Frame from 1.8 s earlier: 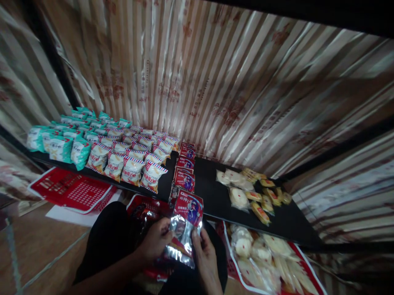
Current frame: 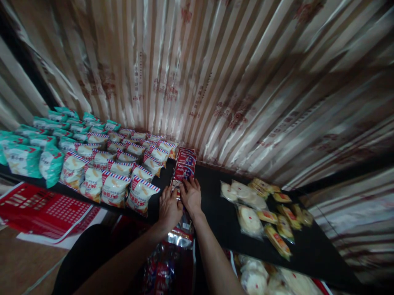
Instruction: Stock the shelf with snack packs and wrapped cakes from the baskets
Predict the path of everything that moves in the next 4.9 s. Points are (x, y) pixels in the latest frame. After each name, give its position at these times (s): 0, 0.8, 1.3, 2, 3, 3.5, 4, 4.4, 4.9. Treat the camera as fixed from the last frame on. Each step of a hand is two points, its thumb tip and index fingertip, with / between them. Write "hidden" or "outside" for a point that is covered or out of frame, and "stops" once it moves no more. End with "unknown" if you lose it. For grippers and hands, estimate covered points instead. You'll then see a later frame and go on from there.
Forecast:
red and silver foil snack pack: hidden hidden (141, 289) outside (178, 283) (196, 254) (211, 229) (203, 194) (189, 179)
left hand: (177, 204)/(177, 191) (135, 293)/(144, 277) outside outside outside/(155, 290) (175, 270)/(180, 250) (186, 255)/(193, 230) (191, 226)/(200, 209) (183, 196)/(189, 188)
right hand: (182, 186)/(183, 181) (152, 277)/(152, 263) (143, 289)/(141, 288) outside unknown

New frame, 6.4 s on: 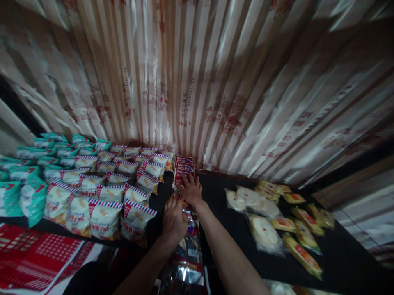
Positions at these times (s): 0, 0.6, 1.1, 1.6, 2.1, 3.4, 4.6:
red and silver foil snack pack: hidden hidden hidden outside outside outside (185, 231)
left hand: (180, 214)/(183, 198) outside outside outside outside outside (172, 258)/(171, 238)
right hand: (178, 183)/(182, 176) (200, 274)/(200, 256) outside outside unknown

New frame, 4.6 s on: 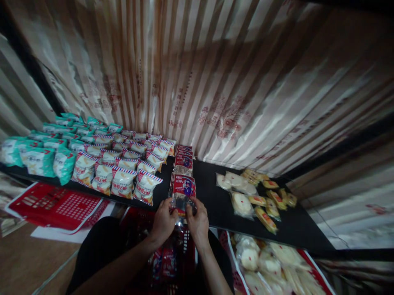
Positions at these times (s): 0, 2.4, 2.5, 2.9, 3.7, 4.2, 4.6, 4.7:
red and silver foil snack pack: hidden (154, 251) (155, 250) (158, 249) (157, 266) (199, 236) (198, 185) (197, 181)
left hand: (173, 211)/(173, 200) (146, 261)/(148, 256) (145, 257)/(148, 252) (147, 251)/(143, 241) (152, 262)/(149, 238) (181, 254)/(181, 227) (190, 210)/(196, 200) (189, 203)/(195, 193)

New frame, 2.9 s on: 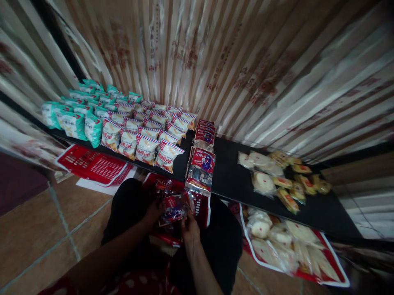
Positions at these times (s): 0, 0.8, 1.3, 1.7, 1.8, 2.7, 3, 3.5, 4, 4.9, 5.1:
red and silver foil snack pack: (175, 209) (177, 221) (219, 204) (221, 160) (219, 156) (204, 145) (203, 146) (203, 144) stops
left hand: (168, 208)/(164, 201) (178, 215)/(173, 198) (208, 213)/(207, 192) (214, 181)/(221, 172) (213, 174)/(219, 166) (204, 161)/(208, 151) (203, 161)/(206, 151) (203, 164)/(209, 157) (170, 225)/(174, 225) (180, 217)/(178, 219) (180, 218)/(179, 221)
right hand: (188, 211)/(190, 213) (180, 241)/(181, 220) (229, 213)/(220, 202) (230, 160)/(228, 162) (228, 155)/(226, 157) (213, 144)/(218, 140) (204, 142)/(206, 138) (212, 145)/(211, 141) (185, 211)/(182, 207) (182, 223)/(178, 219) (182, 224)/(177, 219)

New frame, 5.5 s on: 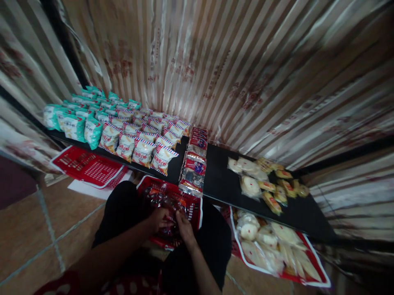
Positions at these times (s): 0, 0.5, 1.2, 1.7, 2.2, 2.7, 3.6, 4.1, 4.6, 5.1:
red and silver foil snack pack: (171, 217) (184, 219) (219, 203) (218, 162) (208, 143) (203, 138) (200, 137) stops
left hand: (173, 215)/(173, 215) (176, 207)/(178, 205) (189, 200)/(191, 200) (207, 184)/(213, 171) (205, 155)/(209, 147) (204, 149)/(207, 143) (202, 145)/(204, 145) (205, 160)/(212, 156) (186, 223)/(196, 221) (165, 221)/(165, 220)
right hand: (178, 212)/(174, 213) (195, 223)/(182, 217) (222, 216)/(220, 213) (225, 167)/(225, 165) (213, 143)/(212, 144) (210, 139)/(209, 138) (205, 139)/(205, 138) (214, 149)/(211, 147) (203, 210)/(201, 202) (171, 226)/(169, 218)

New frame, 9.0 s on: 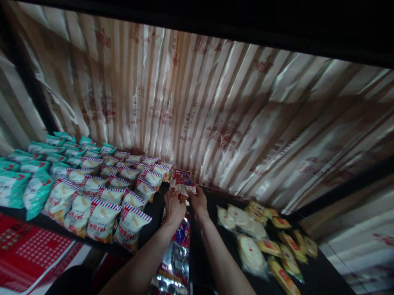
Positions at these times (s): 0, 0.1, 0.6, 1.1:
left hand: (179, 199)/(181, 192) (177, 200)/(180, 193) (177, 204)/(178, 195) (179, 223)/(187, 213)
right hand: (190, 190)/(192, 185) (189, 190)/(191, 185) (186, 195)/(185, 192) (193, 211)/(192, 203)

